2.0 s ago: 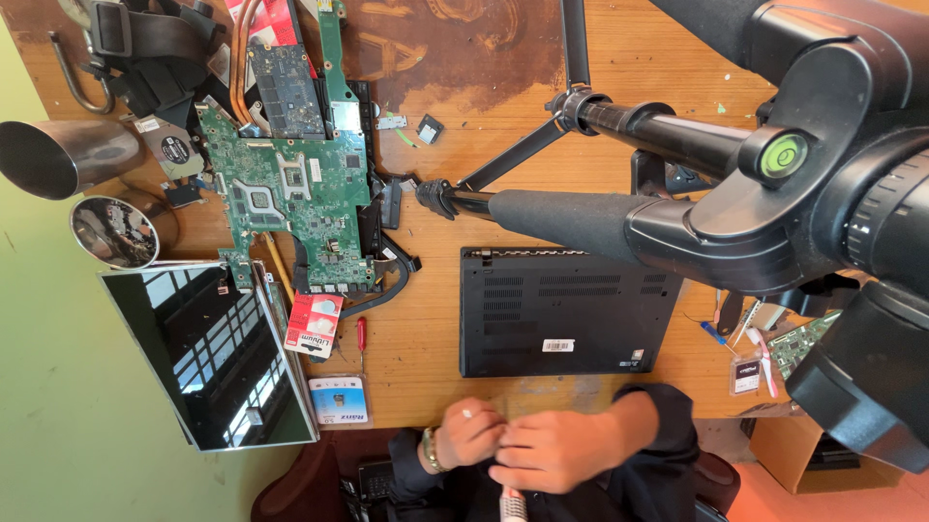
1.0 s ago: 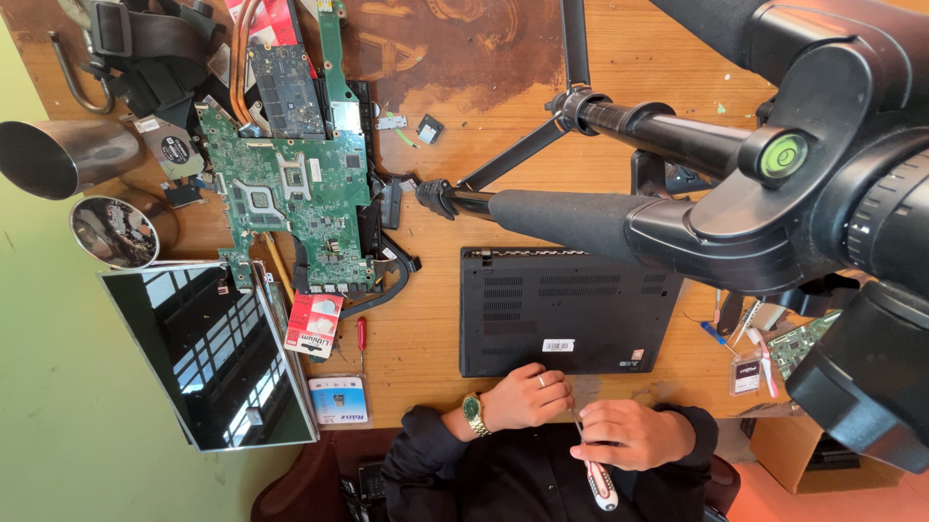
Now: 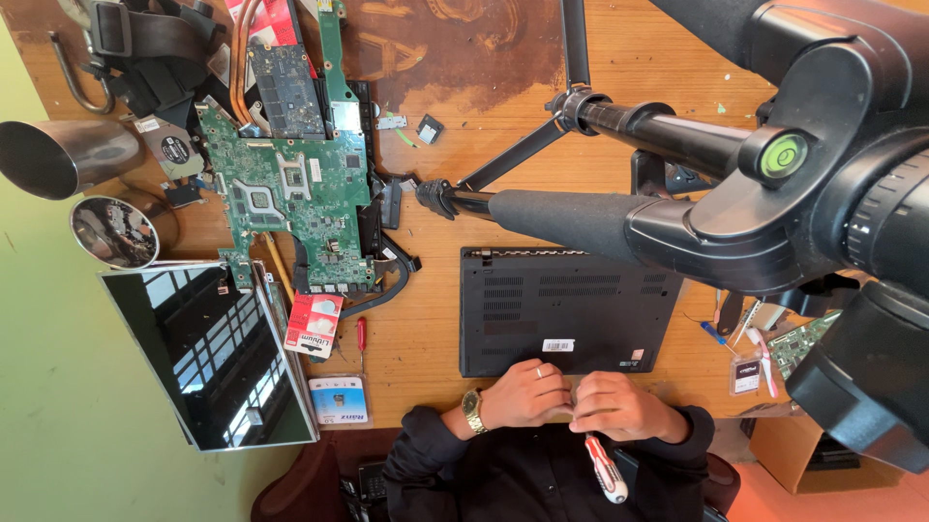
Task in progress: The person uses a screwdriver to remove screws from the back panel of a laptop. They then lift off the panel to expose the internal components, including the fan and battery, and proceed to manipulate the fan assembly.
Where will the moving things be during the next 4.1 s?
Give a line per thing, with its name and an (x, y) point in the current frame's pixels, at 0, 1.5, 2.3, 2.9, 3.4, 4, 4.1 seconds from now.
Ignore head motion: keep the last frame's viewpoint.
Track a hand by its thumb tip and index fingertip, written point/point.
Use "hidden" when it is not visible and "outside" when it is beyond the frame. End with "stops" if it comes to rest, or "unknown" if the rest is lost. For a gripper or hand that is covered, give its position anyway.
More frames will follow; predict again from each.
red and white screwdriver: (598, 457) (590, 453) (706, 474) (713, 460) (709, 463) (703, 458) (700, 460)
left hand: (568, 407)/(567, 399) (564, 408)/(557, 403) (643, 403)/(643, 397) (644, 389)/(641, 385) (650, 400)/(655, 392) (654, 411)/(656, 398) (656, 406)/(655, 397)
right hand: (578, 427)/(575, 424) (574, 437)/(570, 430) (677, 450)/(684, 435) (679, 435)/(695, 426) (672, 427)/(689, 419) (677, 414)/(683, 416) (663, 423)/(671, 420)

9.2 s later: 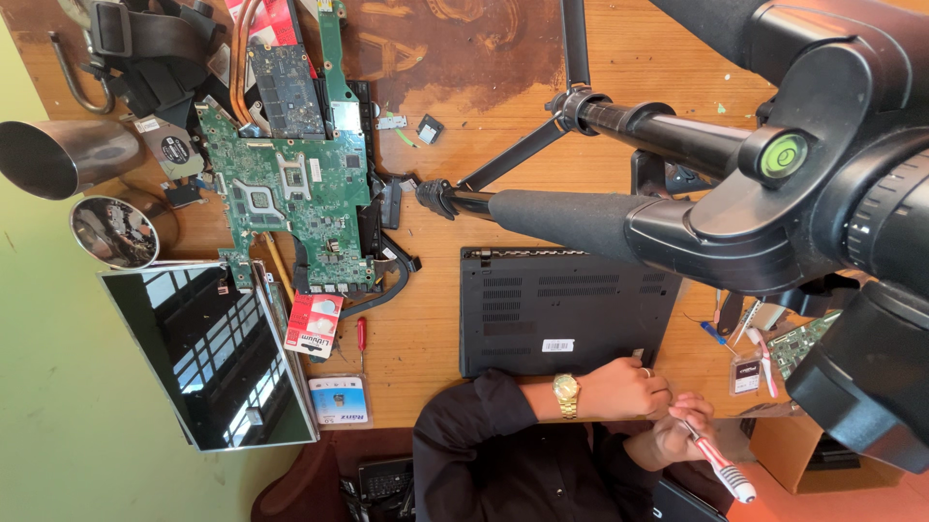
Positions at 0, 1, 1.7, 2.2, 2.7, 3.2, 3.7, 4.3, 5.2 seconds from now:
red and white screwdriver: (713, 455) (792, 343) (776, 353) stops
left hand: (656, 406)/(657, 397) (577, 370)/(552, 370) (481, 327)/(458, 325) (519, 298)/(500, 265) (585, 271)/(572, 249) (580, 267)/(567, 250) (558, 258)/(541, 252) (514, 255)/(502, 250) (566, 268)/(532, 251)
right hand: (678, 422)/(687, 416) (779, 364)/(791, 356) (644, 327)/(674, 313) (638, 294)/(665, 275) (622, 252)/(628, 237) (596, 250)/(606, 239) (571, 249)/(579, 245) (537, 261)/(549, 249) (557, 271)/(564, 247)

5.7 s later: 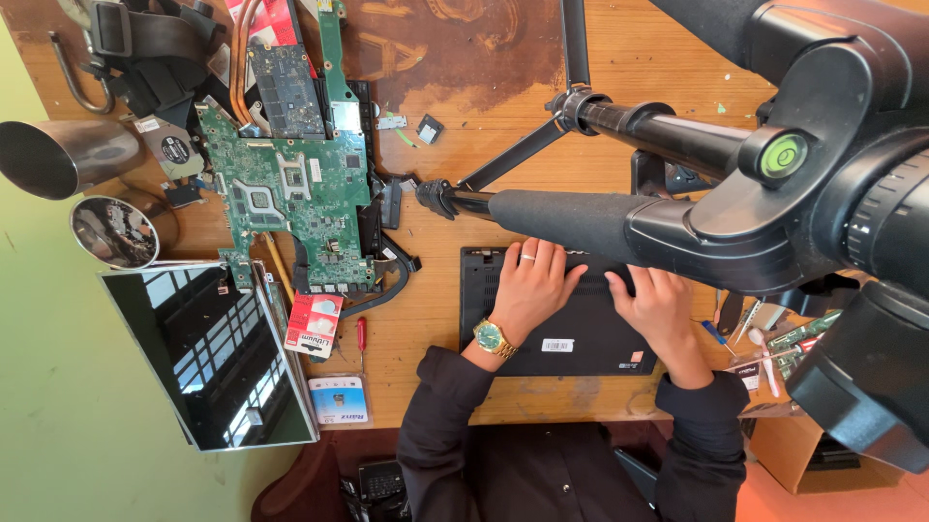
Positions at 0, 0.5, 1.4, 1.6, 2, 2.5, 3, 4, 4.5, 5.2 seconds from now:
black laptop back panel: (565, 315) (566, 315) (565, 315) (565, 315) (565, 315) (566, 315) (565, 314) (564, 333) (588, 391) (646, 326)
left hand: (583, 265)/(556, 250) (588, 261)/(558, 251) (587, 260)/(553, 253) (586, 257)/(553, 252) (586, 260)/(553, 252) (584, 261)/(556, 254) (491, 271)/(460, 262) (459, 281)/(458, 262) (452, 302)/(466, 288) (490, 340)/(499, 334)
right hand: (608, 271)/(626, 252) (613, 266)/(632, 242) (643, 263)/(666, 246) (655, 260)/(670, 245) (677, 257)/(692, 244) (674, 260)/(692, 248) (675, 258)/(706, 240) (696, 280)/(690, 276) (701, 319)/(695, 309) (697, 375)/(697, 374)

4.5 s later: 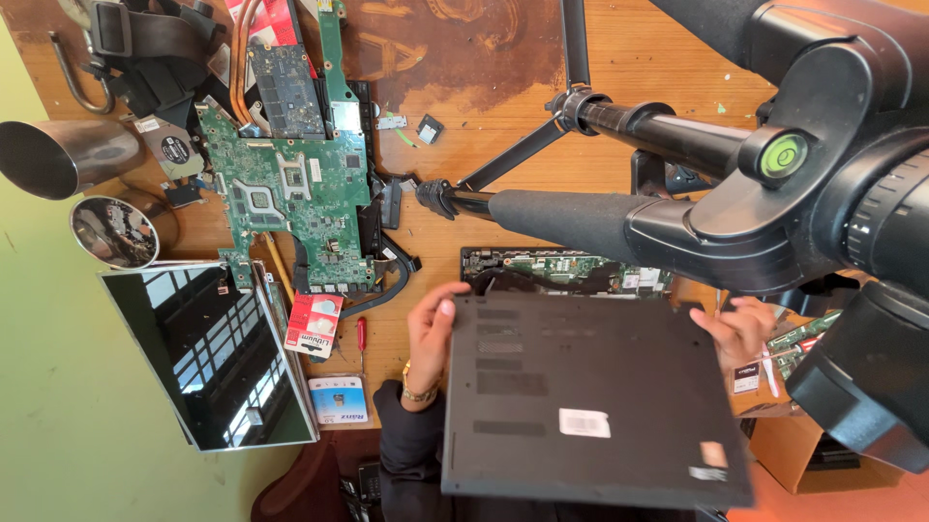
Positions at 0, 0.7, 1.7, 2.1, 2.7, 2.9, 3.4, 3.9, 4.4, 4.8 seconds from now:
black laptop back panel: (588, 391) (646, 326) (784, 349) stops
thin metal bracket strip: hidden hidden (560, 333) (560, 333) (559, 333) (559, 331) (564, 323) (572, 317) stops
left hand: (452, 303)/(466, 289) (490, 341)/(499, 334) (461, 312)/(461, 320) (523, 335)/(512, 331) (518, 338)/(522, 329) (522, 337)/(522, 330) (530, 325)/(528, 316) (525, 323)/(529, 311) (523, 326)/(536, 309) (523, 328)/(541, 307)
right hand: (701, 319)/(695, 309) (697, 375)/(697, 374) (808, 434)/(814, 424) (726, 391)/(720, 384) (581, 341)/(585, 328) (583, 336)/(586, 328) (591, 326)/(597, 318) (605, 321)/(613, 312) stops

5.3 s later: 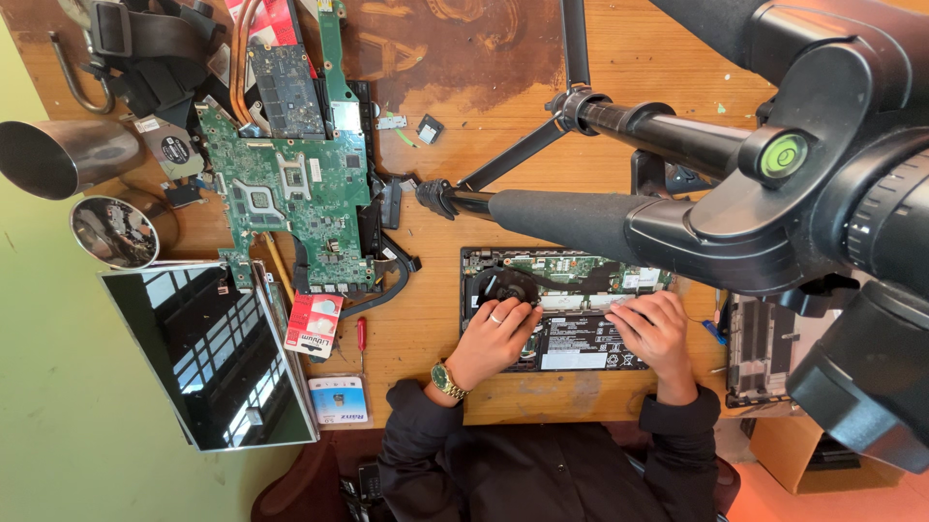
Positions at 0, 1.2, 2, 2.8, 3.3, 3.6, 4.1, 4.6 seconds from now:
thin metal bracket strip: (573, 312) (621, 330) (719, 299) (665, 306) stops
left hand: (522, 326)/(538, 306) (450, 333)/(454, 325) (480, 313)/(479, 307) (484, 304)/(481, 299) (485, 304)/(482, 298) (484, 305)/(481, 298) (488, 307)/(484, 298) (492, 307)/(488, 298)
right hand: (607, 315)/(615, 308) (643, 331)/(644, 330) (715, 318)/(724, 278) (660, 340)/(673, 300) (655, 330)/(670, 300) (653, 319)/(674, 295) (659, 313)/(672, 301) (659, 308)/(673, 299)

